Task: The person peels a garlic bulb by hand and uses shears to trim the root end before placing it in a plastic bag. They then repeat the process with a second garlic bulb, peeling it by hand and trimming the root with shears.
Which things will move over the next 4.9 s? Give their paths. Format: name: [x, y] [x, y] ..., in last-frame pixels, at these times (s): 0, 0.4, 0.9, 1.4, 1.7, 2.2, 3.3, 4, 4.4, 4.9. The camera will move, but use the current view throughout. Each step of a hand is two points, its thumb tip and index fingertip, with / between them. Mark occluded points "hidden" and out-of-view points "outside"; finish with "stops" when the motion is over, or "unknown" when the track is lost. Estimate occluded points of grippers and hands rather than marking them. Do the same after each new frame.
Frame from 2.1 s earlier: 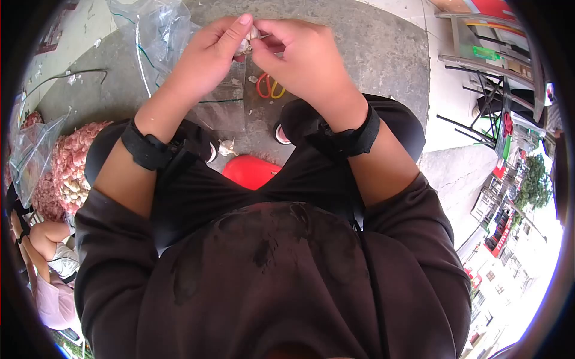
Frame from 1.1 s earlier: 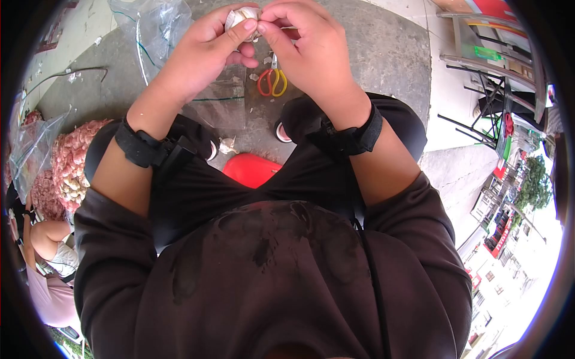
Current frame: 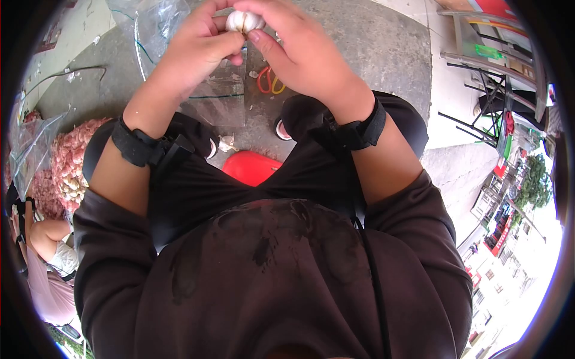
white garlic bulb: [244, 22] [248, 18] [255, 25] [258, 21] [261, 12] [253, 13] [248, 23] [246, 40] [244, 32] [244, 54]
left hand: [244, 31]/[244, 1] [238, 21]/[245, 25] [243, 34]/[246, 41] [243, 33]/[248, 39] [236, 21]/[245, 15] [240, 18]/[249, 2] [254, 44]/[251, 9] [255, 59]/[259, 26] [252, 54]/[251, 14] [253, 18]/[267, 43]
right hand: [247, 30]/[245, 11] [261, 28]/outside [253, 38]/[251, 3] [254, 31]/[252, 1] [263, 15]/outside [263, 18]/outside [269, 22]/[268, 14] [266, 33]/[268, 26] [269, 30]/[265, 19] [260, 47]/[255, 36]

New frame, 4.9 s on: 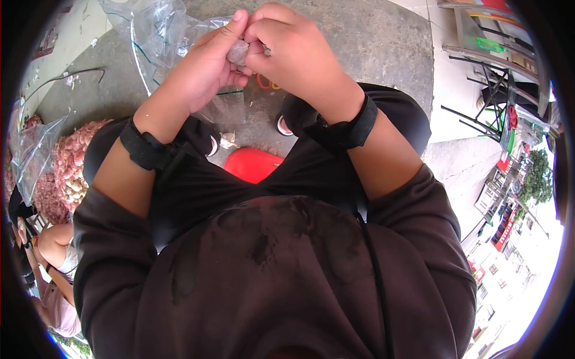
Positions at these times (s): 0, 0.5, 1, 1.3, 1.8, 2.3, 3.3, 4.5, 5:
white garlic bulb: [238, 51] [234, 52] [236, 42] [239, 28] [221, 22] [239, 25] [223, 21] [234, 22] [236, 29]
left hand: [245, 14]/[262, 39] [233, 18]/[250, 34] [225, 12]/[258, 21] [215, 3]/[251, 0] [230, 19]/[244, 3] [222, 0]/outside [221, 12]/outside [224, 29]/outside [210, 23]/[231, 14]
right hand: [254, 43]/[249, 33] [240, 43]/[247, 33] [252, 31]/[253, 21] [262, 17]/[258, 5] [250, 27]/[242, 12] [266, 19]/[252, 1] [245, 34]/[246, 23] [230, 43]/[238, 16] [251, 22]/[229, 30]

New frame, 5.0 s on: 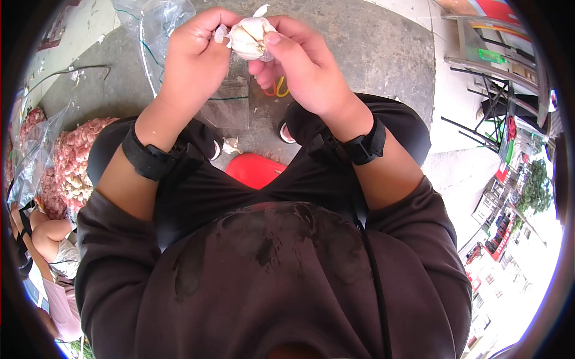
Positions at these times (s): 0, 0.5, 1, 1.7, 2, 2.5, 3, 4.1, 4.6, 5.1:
white garlic bulb: [252, 39] [264, 32] [269, 31] [272, 32] [276, 28] [266, 36] [259, 38] [250, 37] [245, 44] [254, 43]
left hand: [225, 30]/[247, 23] [247, 30]/[245, 33] [239, 30]/[237, 31] [241, 38]/[238, 44] [246, 37]/[248, 36] [242, 46]/[242, 39] [229, 41]/[225, 46] [229, 14]/[254, 18] [230, 20]/[254, 39] [244, 13]/[267, 42]
right hand: [268, 33]/[244, 38] [277, 22]/[255, 35] [288, 18]/[260, 38] [292, 17]/[260, 40] [302, 14]/[262, 37] [286, 20]/[259, 45] [263, 30]/[244, 45] [264, 53]/[244, 35] [260, 48]/[261, 23] [274, 41]/[274, 31]

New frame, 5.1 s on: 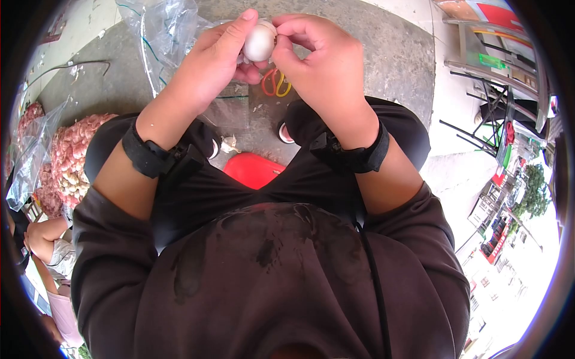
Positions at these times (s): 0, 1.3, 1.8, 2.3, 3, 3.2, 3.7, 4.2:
white garlic bulb: [259, 41] [261, 52] [254, 50] [253, 38] [248, 37] [257, 46] [254, 42] [257, 54]
left hand: [251, 10]/[271, 41] [265, 24]/[274, 53] [254, 18]/[270, 48] [246, 14]/[271, 25] [244, 44]/[271, 18] [245, 33]/[280, 29] [223, 3]/[268, 38] [251, 20]/[267, 40]
right hand: [279, 40]/[280, 30] [281, 54]/[288, 52] [282, 43]/[274, 30] [278, 44]/[273, 15] [280, 49]/[279, 40] [282, 48]/[283, 30] [277, 42]/[272, 19] [270, 54]/[270, 38]

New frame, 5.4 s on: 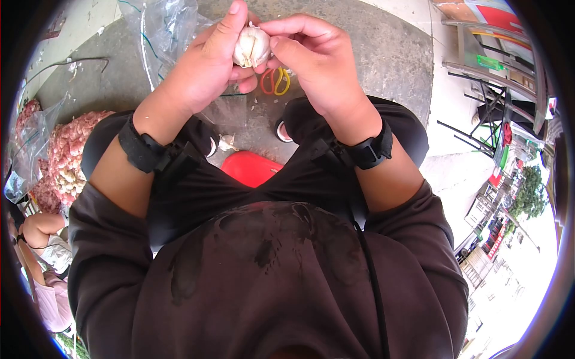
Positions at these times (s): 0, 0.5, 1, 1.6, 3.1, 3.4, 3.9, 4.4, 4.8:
white garlic bulb: [252, 47] [248, 36] [249, 33] [244, 32] [250, 35] [250, 36] [244, 38] [244, 41] [249, 43]
left hand: [231, 1]/[265, 38] [238, 12]/[275, 31] outside/[276, 17] outside/[270, 18] [244, 6]/[263, 26] [249, 12]/[262, 28] [266, 20]/[265, 42] [264, 26]/[257, 52] [257, 15]/[260, 46]
right hand: [265, 45]/[258, 30] [255, 50]/[256, 26] [269, 41]/[269, 23] [258, 41]/[264, 29] [264, 42]/[265, 35] [265, 44]/[267, 38] stops

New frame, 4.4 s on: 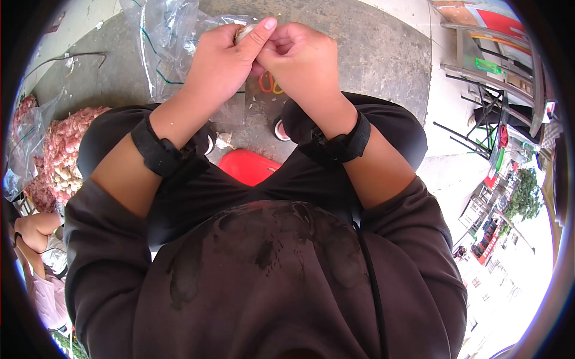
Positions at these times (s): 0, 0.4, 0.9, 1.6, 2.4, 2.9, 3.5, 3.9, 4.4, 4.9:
white garlic bulb: [249, 38] [254, 40] [254, 41] [256, 41] [257, 37] [258, 42] [257, 42] [260, 41] [267, 23] [268, 26]
left hand: [271, 23]/[261, 49] [265, 12]/[265, 44] [268, 17]/[265, 49] [267, 12]/[271, 43] [261, 3]/[267, 32] [265, 11]/[275, 41] [261, 8]/[270, 25] [258, 5]/[272, 29] [269, 14]/[280, 31] [258, 0]/[278, 30]
right hand: [263, 45]/[269, 41] [266, 47]/[268, 37] [266, 47]/[269, 41] [273, 44]/[277, 41] [276, 41]/[281, 37] [293, 32]/[298, 32] [283, 34]/[286, 34] [306, 29]/[301, 14] [268, 28]/[267, 10] [264, 29]/[258, 6]

